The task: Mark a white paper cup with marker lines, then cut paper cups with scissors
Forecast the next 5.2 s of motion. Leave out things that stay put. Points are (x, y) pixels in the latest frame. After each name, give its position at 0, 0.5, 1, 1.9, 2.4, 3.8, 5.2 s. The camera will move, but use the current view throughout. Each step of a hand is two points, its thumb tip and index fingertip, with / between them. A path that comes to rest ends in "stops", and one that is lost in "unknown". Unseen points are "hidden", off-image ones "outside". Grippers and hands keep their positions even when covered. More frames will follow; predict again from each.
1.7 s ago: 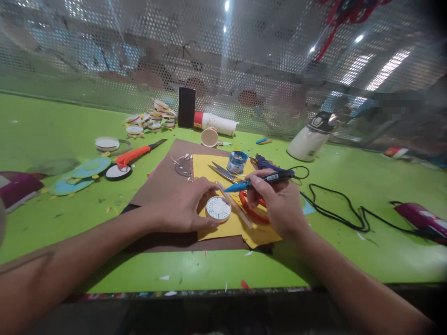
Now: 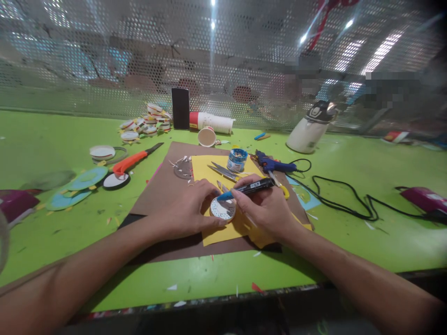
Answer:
blue and black marker: (247, 190) (246, 192) (260, 184) (250, 143) (248, 142) (254, 177) (245, 187)
right hand: (233, 192)/(236, 192) (232, 195)/(238, 194) (242, 184)/(248, 188) (242, 138)/(244, 138) (238, 138)/(241, 136) (243, 179)/(247, 184) (232, 192)/(235, 192)

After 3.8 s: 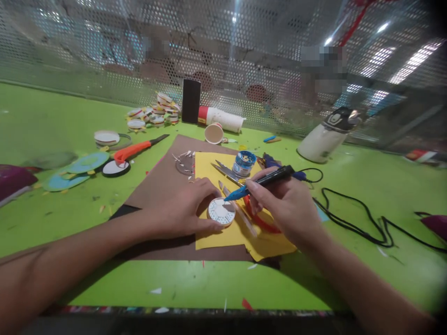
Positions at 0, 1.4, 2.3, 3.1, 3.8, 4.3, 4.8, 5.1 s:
blue and black marker: (259, 183) (248, 192) (250, 191) (249, 193) (251, 192) (251, 191) (251, 191) (256, 191)
right hand: (246, 183)/(250, 189) (233, 196)/(235, 196) (235, 193)/(237, 198) (234, 194)/(237, 199) (235, 193)/(236, 198) (234, 191)/(238, 201) (235, 189)/(241, 205) (238, 188)/(247, 203)

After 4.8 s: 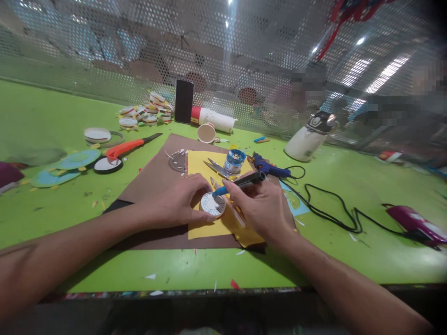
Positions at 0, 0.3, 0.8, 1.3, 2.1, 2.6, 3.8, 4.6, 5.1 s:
blue and black marker: (240, 184) (243, 184) (241, 185) (240, 187) (241, 188) (238, 189) (241, 188) (236, 193) (238, 189)
right hand: (225, 183)/(230, 197) (228, 181)/(236, 196) (227, 183)/(230, 192) (226, 185)/(231, 195) (228, 185)/(231, 191) (226, 189)/(227, 192) (228, 185)/(232, 191) (221, 192)/(225, 196) (223, 187)/(231, 198)

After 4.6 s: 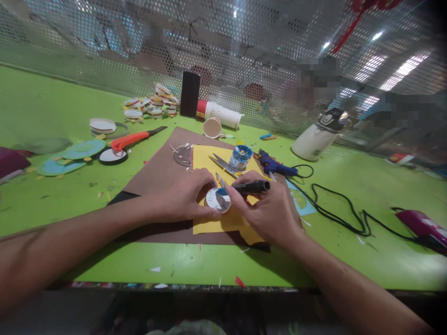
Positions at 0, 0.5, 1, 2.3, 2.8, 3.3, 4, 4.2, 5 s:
blue and black marker: (244, 189) (246, 186) (253, 183) (248, 181) (257, 180) (248, 184) (246, 183) (244, 181) (252, 179)
right hand: (228, 188)/(232, 192) (231, 182)/(238, 194) (235, 178)/(243, 195) (232, 178)/(243, 195) (242, 173)/(251, 193) (233, 181)/(240, 195) (230, 181)/(235, 194) (230, 177)/(236, 193) (236, 173)/(249, 198)

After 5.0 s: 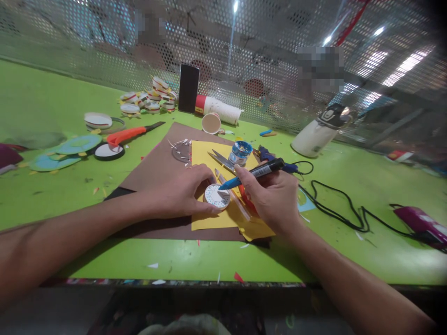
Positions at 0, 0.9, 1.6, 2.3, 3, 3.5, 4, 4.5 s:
blue and black marker: (251, 175) (246, 178) (247, 177) (261, 173) (273, 159) (279, 149) (293, 144) (265, 132)
left hand: (221, 209)/(212, 190) (221, 208)/(211, 191) (222, 209)/(212, 190) (220, 208)/(212, 190) (209, 210)/(217, 182) (213, 208)/(218, 182) (212, 208)/(218, 182) (213, 211)/(221, 185)
right hand: (235, 168)/(248, 194) (232, 174)/(244, 195) (235, 172)/(246, 193) (248, 162)/(251, 184) (258, 154)/(252, 155) (271, 149)/(265, 143) (289, 133)/(282, 155) (258, 126)/(260, 126)

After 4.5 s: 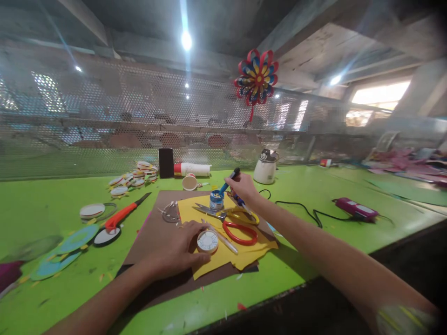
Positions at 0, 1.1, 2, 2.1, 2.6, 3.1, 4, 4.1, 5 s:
blue and black marker: (230, 181) (238, 179) (228, 211) (229, 213) (230, 219) (227, 222) (225, 224) stops
left hand: (209, 256)/(210, 232) (211, 252)/(210, 230) (213, 256)/(207, 235) (213, 257)/(208, 235) (212, 253)/(209, 237) (213, 255)/(210, 239) (213, 254)/(207, 239) stops
right hand: (224, 179)/(225, 177) (231, 172)/(237, 180) (223, 211)/(226, 213) (222, 211)/(226, 213) (220, 221)/(221, 221) (217, 227)/(218, 227) (214, 228)/(216, 228) (214, 228)/(216, 228) (217, 231)/(217, 231)

